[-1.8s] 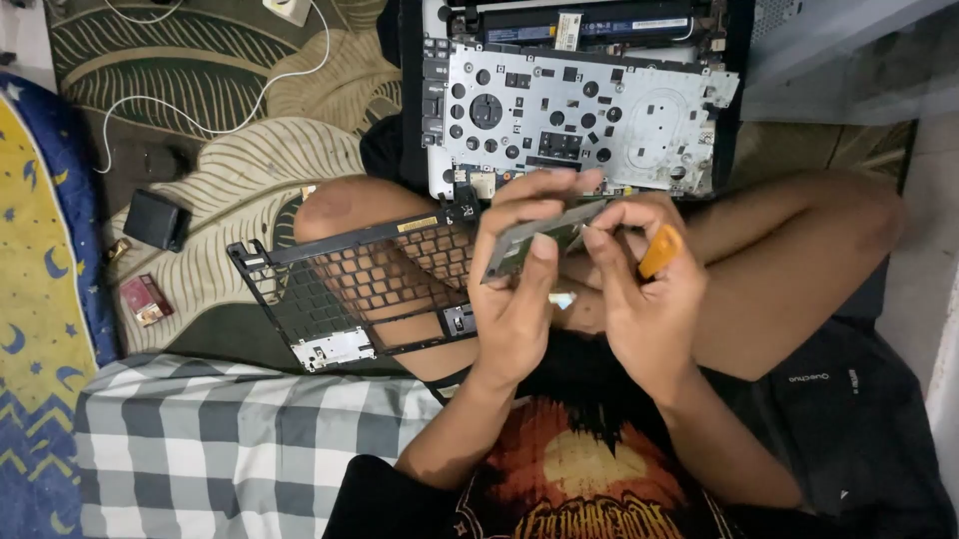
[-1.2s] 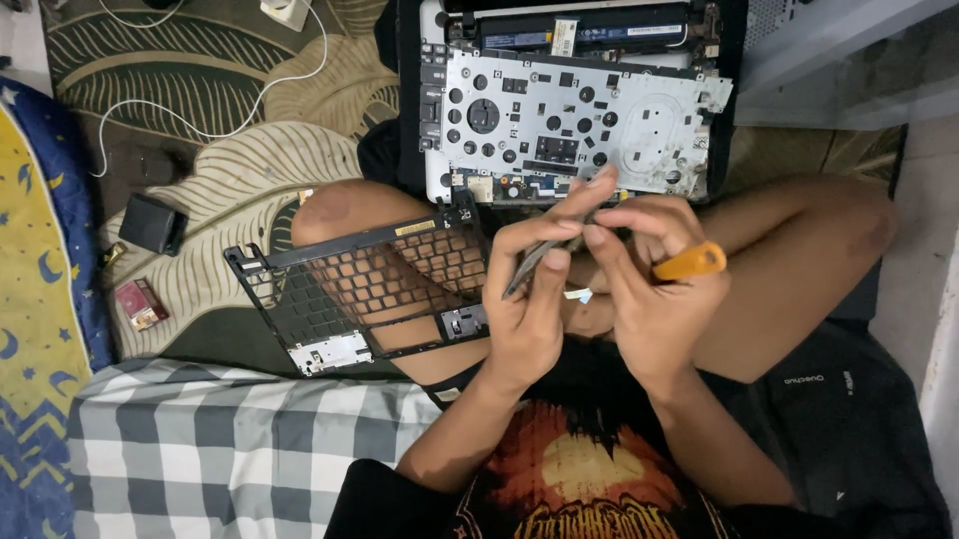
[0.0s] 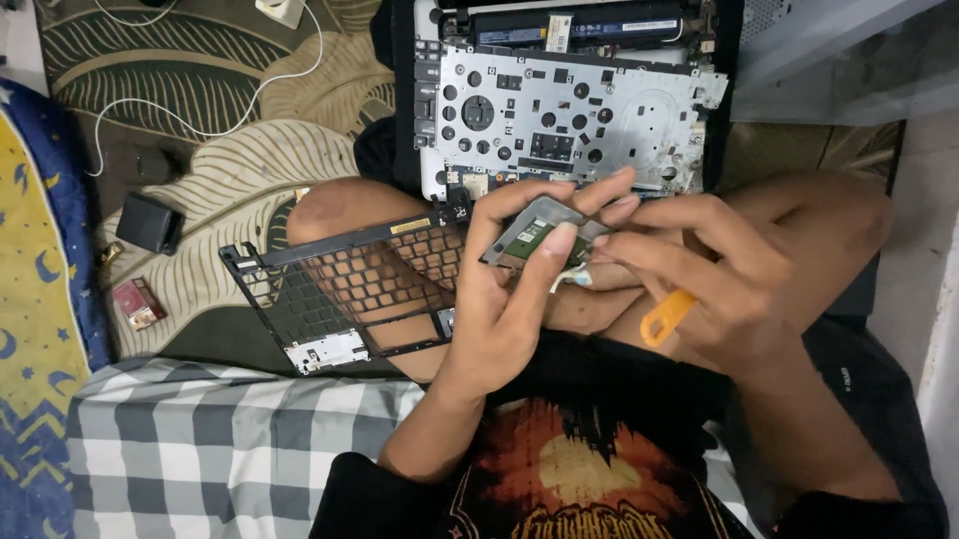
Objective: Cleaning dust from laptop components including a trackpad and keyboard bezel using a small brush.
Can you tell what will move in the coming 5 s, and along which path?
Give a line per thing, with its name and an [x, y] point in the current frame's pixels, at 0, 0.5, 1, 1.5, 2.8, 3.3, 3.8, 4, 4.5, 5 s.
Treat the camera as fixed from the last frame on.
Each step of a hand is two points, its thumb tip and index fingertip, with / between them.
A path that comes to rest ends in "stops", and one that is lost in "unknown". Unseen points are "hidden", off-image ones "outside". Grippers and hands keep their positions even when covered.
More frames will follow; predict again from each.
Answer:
trackpad module with green circuit board: [542, 234] [549, 237] [547, 238] [534, 239] [527, 238] [537, 243] [547, 237] [559, 244] [564, 249] [573, 255]
small orange-handled brush: [671, 311] [669, 295] [719, 291] [651, 333] [703, 289] [647, 326] [616, 343] [619, 351] [633, 351] [659, 349]
white ribbon cable: [571, 275] [573, 273] [560, 274] [571, 290] [539, 227] [539, 240] [554, 267] [554, 262] [561, 274] [572, 275]
left hand: [562, 238]/[570, 207] [570, 234]/[579, 207] [553, 228]/[566, 189] [559, 235]/[511, 192] [471, 247]/[522, 157] [488, 255]/[546, 175] [531, 226]/[565, 150] [531, 231]/[590, 157] [531, 222]/[614, 227] [535, 223]/[627, 220]
right hand: [613, 237]/[601, 238] [626, 250]/[615, 234] [608, 257]/[632, 227] [576, 258]/[592, 244] [608, 260]/[673, 204] [576, 284]/[587, 255] [596, 282]/[578, 267] [599, 295]/[582, 279] [607, 291]/[586, 286] [609, 285]/[601, 290]

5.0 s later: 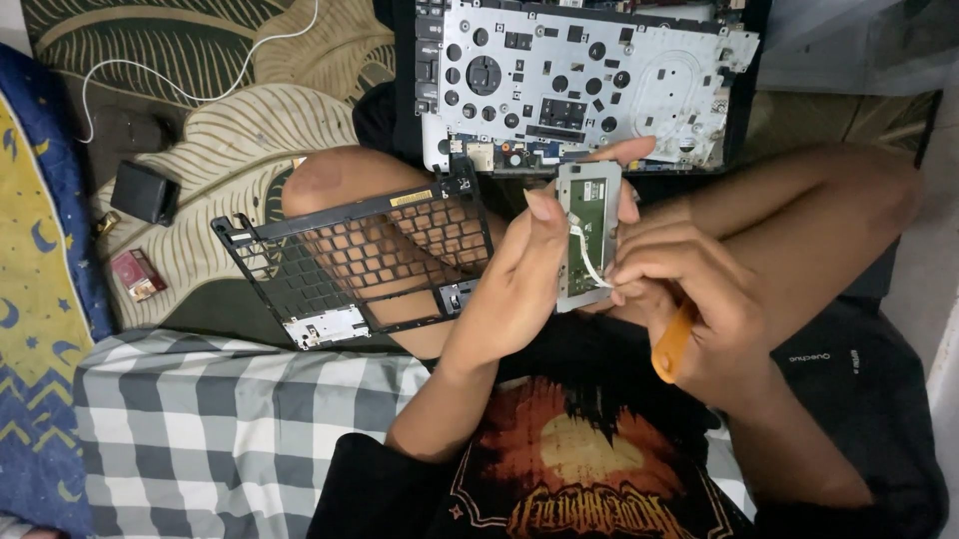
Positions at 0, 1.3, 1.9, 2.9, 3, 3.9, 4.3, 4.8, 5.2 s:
trackpad module with green circuit board: [587, 234] [568, 250] [560, 255] [555, 231] [553, 228] [543, 235] [541, 263] [568, 259] [588, 241]
small orange-handled brush: [676, 335] [777, 269] [779, 278] [612, 347] [607, 338] [808, 213] [854, 219] [861, 233] [793, 264]
white ribbon cable: [584, 255] [659, 200] [665, 197] [573, 212] [571, 209] [651, 197] [691, 180] [676, 181] [646, 212]
left hand: [547, 198]/[647, 195] [529, 219]/[594, 160] [498, 213]/[593, 177] [501, 200]/[580, 156] [508, 196]/[577, 153] [487, 191]/[565, 157] [491, 215]/[566, 200] [560, 223]/[610, 209] [646, 260]/[614, 182]
right hand: [624, 266]/[615, 271] [674, 252]/[661, 259] [680, 252]/[672, 253] [599, 265]/[589, 244] [588, 266]/[581, 253] [702, 216]/[679, 220] [744, 212]/[728, 201] [733, 218]/[731, 202] [679, 240]/[669, 234]

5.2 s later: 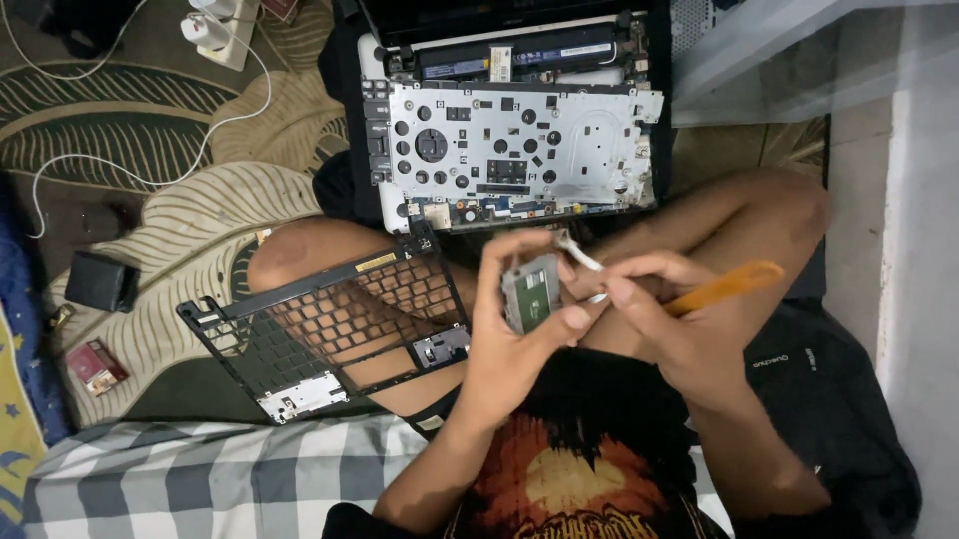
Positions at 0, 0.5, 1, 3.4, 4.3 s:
trackpad module with green circuit board: [532, 295] [529, 283] [516, 283] [492, 293] [505, 215]
small orange-handled brush: [713, 292] [693, 254] [686, 259] outside [560, 275]
white ribbon cable: [584, 259] [571, 230] [568, 229] hidden hidden
left hand: [584, 307]/[548, 240] [536, 241]/[561, 236] [549, 252]/[566, 239] [448, 252]/[501, 232] [459, 177]/[521, 137]
right hand: [615, 281]/[608, 276] [607, 238]/[601, 222] [608, 235]/[603, 220] outside [526, 253]/[524, 264]

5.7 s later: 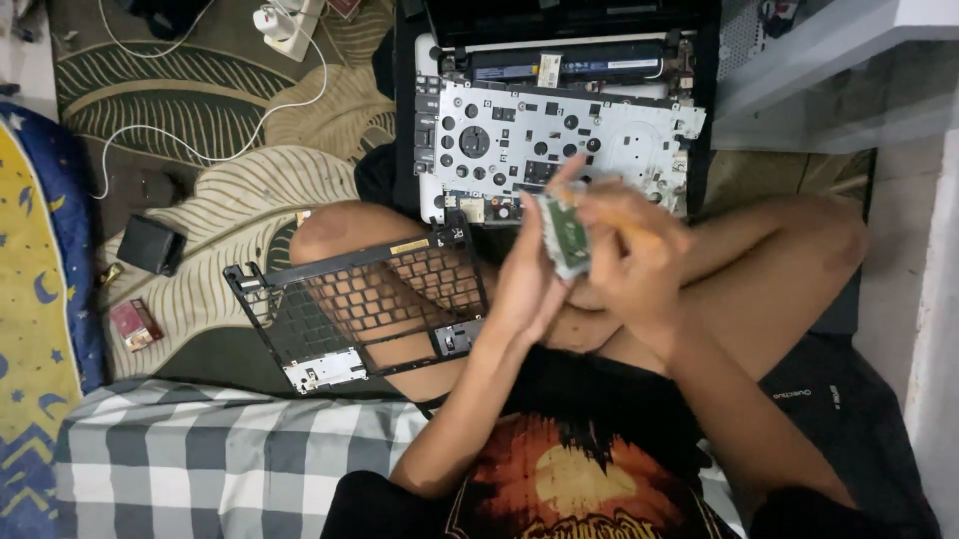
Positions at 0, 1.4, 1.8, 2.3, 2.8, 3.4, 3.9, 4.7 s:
trackpad module with green circuit board: [563, 232] [568, 251] [570, 259] [556, 249] [539, 242] [548, 233] [559, 248] [549, 244]
small orange-handled brush: [617, 219] [607, 265] [658, 210] [686, 219] [675, 210] [603, 280] [598, 263] [598, 280]
left hand: [518, 183]/[575, 151] [506, 207]/[580, 176] [505, 216]/[587, 191] [583, 247]/[569, 257] [526, 225]/[537, 236] [487, 209]/[560, 175] [507, 211]/[579, 186] [520, 213]/[568, 181]
right hand: [584, 213]/[576, 223] [607, 245]/[586, 253] [616, 214]/[609, 220] [657, 208]/[644, 211] [639, 205]/[635, 200] [582, 275]/[579, 281] [581, 260]/[572, 258] [580, 287]/[584, 284]

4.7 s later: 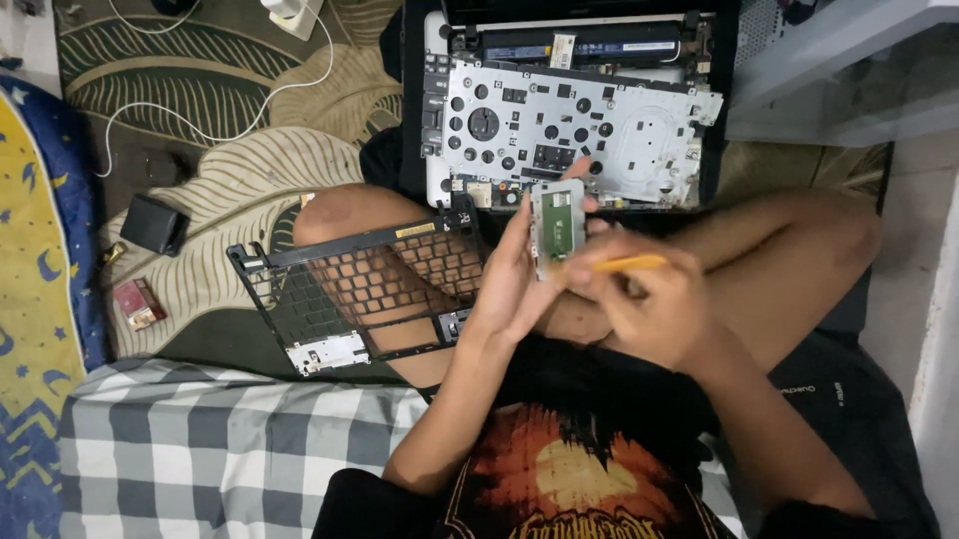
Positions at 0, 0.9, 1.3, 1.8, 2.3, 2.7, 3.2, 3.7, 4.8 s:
trackpad module with green circuit board: [557, 228] [493, 264] [481, 270] [481, 304] [644, 337] [598, 319] [579, 274] [592, 233] [571, 250]
small orange-handled brush: [607, 265] [574, 263] [557, 265] [537, 311] [732, 356] [665, 337] [644, 272] [648, 248] [712, 292]
black keyboard bezel frame: [367, 290] [367, 290] [355, 301] [338, 352] [432, 246] [578, 189] [601, 145] [598, 118] [564, 142]
left hand: [530, 194]/[579, 163] [329, 401]/[332, 402] [339, 374]/[329, 357] [286, 421]/[300, 392] [322, 339]/[363, 269] [452, 266]/[524, 215] [468, 237]/[550, 181] [514, 214]/[572, 172] [529, 227]/[516, 172]
right hand: [588, 272]/[593, 269] [525, 270]/[523, 271] [513, 276]/[506, 270] [497, 332]/[506, 289] [652, 326]/[648, 318] [618, 304]/[619, 275] [585, 261]/[587, 238] [585, 211]/[592, 195] [667, 222]/[677, 199]

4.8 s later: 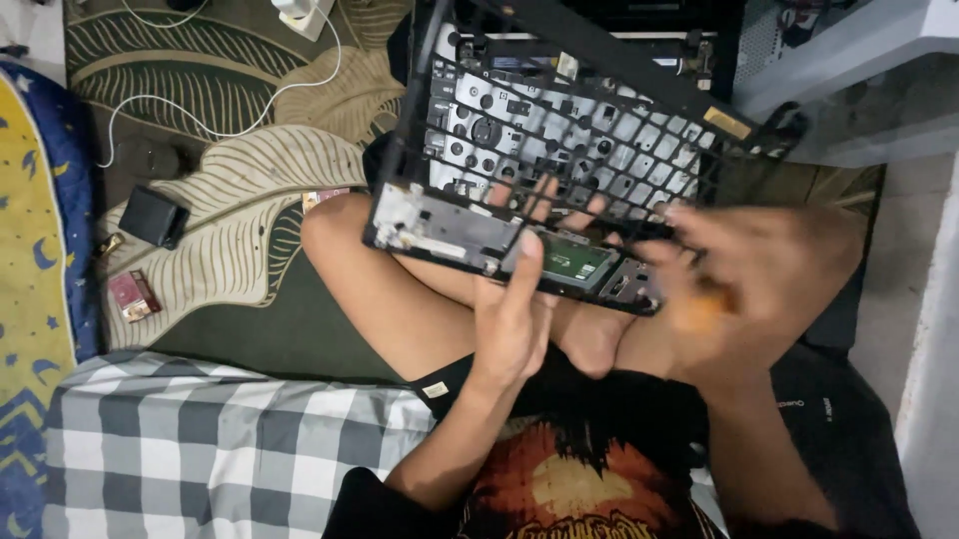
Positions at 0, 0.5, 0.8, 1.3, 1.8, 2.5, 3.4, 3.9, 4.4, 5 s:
trackpad module with green circuit board: [569, 262] [562, 250] [562, 260] [557, 268] [563, 258] [582, 257] [617, 327] [619, 341] [563, 287] [676, 251]
small orange-handled brush: [704, 308] [766, 317] [770, 341] [749, 323] [764, 327] [764, 306] [790, 345] [805, 338] [805, 278] [785, 318]
black keyboard bezel frame: [566, 157] [623, 159] [617, 171] [600, 172] [618, 169] [633, 167] [634, 234] [632, 244] [565, 192] [531, 198]
left hand: [530, 239]/[518, 184] [564, 248]/[556, 238] [567, 260]/[548, 253] [576, 263]/[551, 237] [573, 262]/[548, 238] [601, 241]/[573, 209] [564, 316]/[547, 313] [573, 334]/[585, 332] [509, 271]/[506, 254] [488, 269]/[507, 239]
right hand: [664, 239]/[673, 218] [705, 259]/[743, 259] [712, 283]/[752, 274] [683, 279]/[678, 290] [705, 282]/[697, 280] [727, 261]/[710, 256] [738, 304]/[731, 310] [738, 306]/[740, 302] [755, 239]/[769, 225] [728, 259]/[740, 264]

